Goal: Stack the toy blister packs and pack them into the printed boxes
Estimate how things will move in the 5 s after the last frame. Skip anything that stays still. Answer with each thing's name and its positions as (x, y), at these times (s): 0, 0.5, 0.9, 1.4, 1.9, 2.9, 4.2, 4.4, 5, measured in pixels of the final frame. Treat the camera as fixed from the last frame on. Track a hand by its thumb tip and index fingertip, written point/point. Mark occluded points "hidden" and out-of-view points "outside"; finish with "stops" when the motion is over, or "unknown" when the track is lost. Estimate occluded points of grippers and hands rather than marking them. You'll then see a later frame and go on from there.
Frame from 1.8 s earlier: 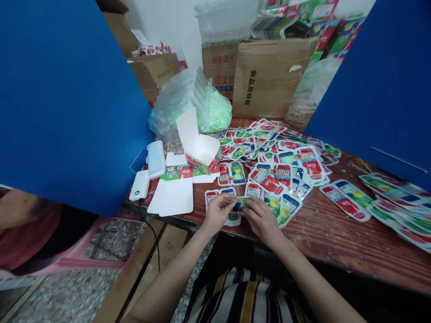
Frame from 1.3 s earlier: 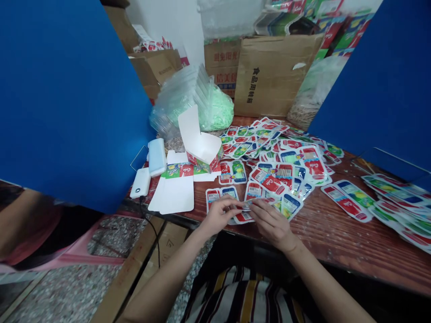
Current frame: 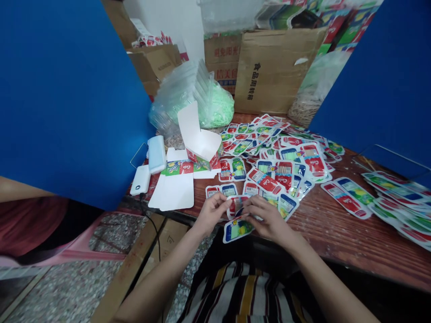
red-green blister pack: (238, 218) (234, 208) (221, 199) (223, 199) (219, 196) stops
bunch of red-green blister packs: (232, 170) (232, 170) (232, 170) (231, 166) (254, 164) (243, 205) (214, 195) (215, 194) (226, 202)
red-green blister pack: (261, 195) (261, 195) (261, 195) (261, 195) (261, 195) (261, 195) (264, 208) (263, 206) (246, 209)
left hand: (233, 201)/(227, 205) (220, 209)/(210, 196) (217, 196)/(204, 184) (218, 199)/(207, 185) (233, 194)/(222, 180) (235, 203)/(232, 197) (211, 190)/(207, 181) (214, 190)/(210, 182) (233, 199)/(234, 197)
right hand: (246, 216)/(243, 218) (237, 197)/(243, 195) (230, 192)/(232, 185) (233, 172)/(243, 158) (259, 169)/(261, 167) (290, 177)/(290, 165) (271, 218)/(279, 225) (273, 215)/(283, 220) (268, 217)/(278, 193)

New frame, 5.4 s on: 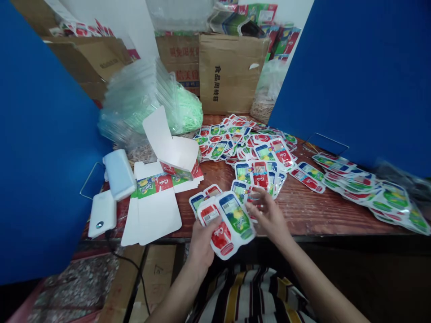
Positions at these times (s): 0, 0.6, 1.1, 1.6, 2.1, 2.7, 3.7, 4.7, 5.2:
bunch of red-green blister packs: (226, 224) (214, 217) (226, 221) (265, 229) (267, 221) (272, 223) (272, 223) (210, 208) (217, 209)
red-green blister pack: (226, 223) (215, 216) (228, 221) (269, 232) hidden hidden hidden hidden hidden
red-green blister pack: (252, 175) (252, 183) (250, 200) (305, 204) (276, 218) (277, 228) (275, 228) (210, 207) (215, 207)
red-green blister pack: hidden hidden (287, 196) (287, 196) (287, 196) (287, 196) (287, 196) (263, 199) (269, 198)
left hand: (224, 217)/(216, 208) (213, 212)/(205, 203) (226, 216)/(217, 207) (266, 219)/(257, 211) (275, 228)/(262, 212) (272, 238)/(267, 217) (272, 236)/(266, 218) (206, 208)/(193, 207) (214, 202)/(198, 190)
right hand: (248, 205)/(254, 190) (257, 187)/(260, 185) (257, 194)/(256, 188) (312, 202)/(303, 191) (281, 220)/(283, 205) (280, 230)/(275, 201) (277, 227)/(274, 210) (259, 189)/(274, 181) (267, 194)/(271, 192)

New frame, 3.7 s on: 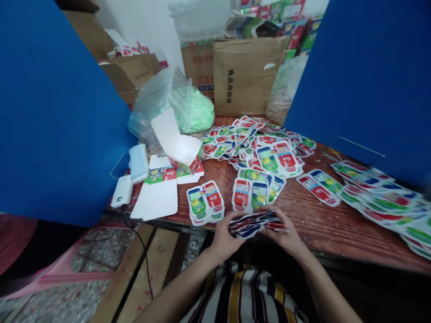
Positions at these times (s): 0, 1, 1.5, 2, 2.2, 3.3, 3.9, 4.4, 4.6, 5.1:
bunch of red-green blister packs: (256, 223) (203, 201) (204, 201) hidden hidden hidden hidden hidden hidden hidden
red-green blister pack: (256, 227) (203, 199) stops
red-green blister pack: (250, 196) (246, 197) (255, 197) (260, 198) (271, 195) (280, 165) (267, 217) stops
small bunch of red-green blister packs: hidden hidden (230, 190) (236, 196) (239, 196) (259, 207) (261, 219) stops
red-green blister pack: (321, 188) (321, 188) (321, 188) (321, 188) (321, 188) (321, 188) (321, 188) (321, 182) (312, 187) (317, 206)
left hand: (249, 233)/(246, 216) (198, 200)/(188, 197) (202, 194)/(190, 182) (238, 185)/(246, 180) (238, 184)/(245, 181) (255, 202)/(257, 199) (261, 213)/(256, 208) stops
right hand: (259, 228)/(260, 211) (250, 189)/(269, 183) (260, 195)/(267, 195) (265, 194)/(268, 194) (272, 193)/(279, 190) (281, 165)/(285, 160) (286, 192)/(286, 185) (319, 191)/(313, 184) (320, 198)/(319, 196) (324, 207)/(328, 203)

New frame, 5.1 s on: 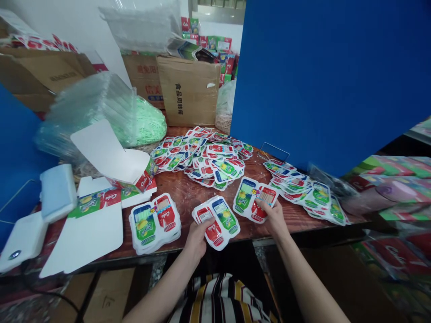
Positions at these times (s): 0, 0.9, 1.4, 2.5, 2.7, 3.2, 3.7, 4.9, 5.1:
stack of red-green blister packs: (155, 223) (155, 223) (155, 223) (155, 223) (154, 220) (153, 223) (179, 216) (178, 207) (177, 207)
small bunch of red-green blister packs: (216, 223) (216, 216) (219, 217) (155, 218) (157, 218) hidden hidden hidden hidden
red-green blister pack: (255, 199) (220, 221) (218, 220) (148, 218) (150, 219) (148, 223) hidden hidden hidden
left hand: (217, 218)/(213, 214) (221, 224)/(214, 212) (216, 225)/(215, 216) (151, 215)/(135, 209) (149, 217)/(131, 215) (152, 218)/(150, 210) (180, 236)/(159, 204) (180, 222)/(165, 201) (180, 222)/(165, 201)
right hand: (258, 200)/(261, 195) (224, 216)/(232, 200) (221, 222)/(228, 195) (151, 215)/(165, 199) (153, 215)/(172, 194) (155, 220)/(160, 210) (187, 230)/(189, 197) (196, 225)/(201, 211) (197, 223)/(201, 213)

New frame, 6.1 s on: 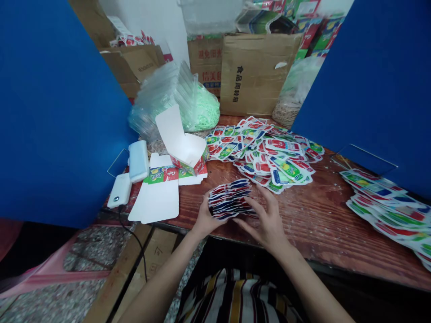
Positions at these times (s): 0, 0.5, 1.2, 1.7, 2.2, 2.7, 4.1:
stack of red-green blister packs: (230, 199) (230, 199) (230, 200) (230, 200) (230, 200) (230, 202) (238, 191)
left hand: (231, 217)/(218, 191) (231, 217)/(218, 190) (231, 217)/(217, 190) (231, 218)/(216, 190) (232, 219)/(217, 190) (232, 219)/(218, 190) (244, 215)/(233, 175)
right hand: (240, 217)/(246, 198) (241, 215)/(242, 203) (240, 214)/(240, 198) (236, 216)/(235, 194) (235, 216)/(235, 197) (236, 214)/(236, 190) (241, 205)/(235, 182)

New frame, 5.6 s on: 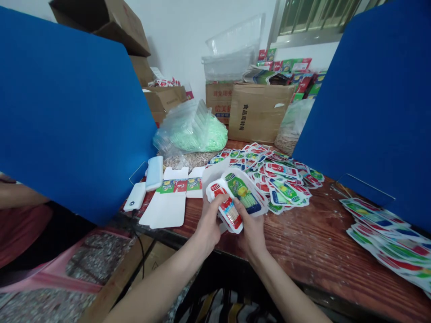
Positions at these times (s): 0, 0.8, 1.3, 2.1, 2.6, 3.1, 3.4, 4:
printed cardboard box with lid: (232, 184) (232, 184) (232, 184) (229, 215) (227, 215) (230, 217) (230, 216) (232, 219)
stack of red-green blister packs: (234, 197) (221, 197) (215, 202) (228, 218) (226, 211) (229, 219) (230, 218) hidden
right hand: (237, 200)/(250, 188) (230, 193)/(230, 183) (225, 205)/(224, 192) (246, 223)/(254, 206) (243, 226)/(239, 205) (245, 217)/(241, 201) (241, 214)/(248, 193) (245, 227)/(234, 214)

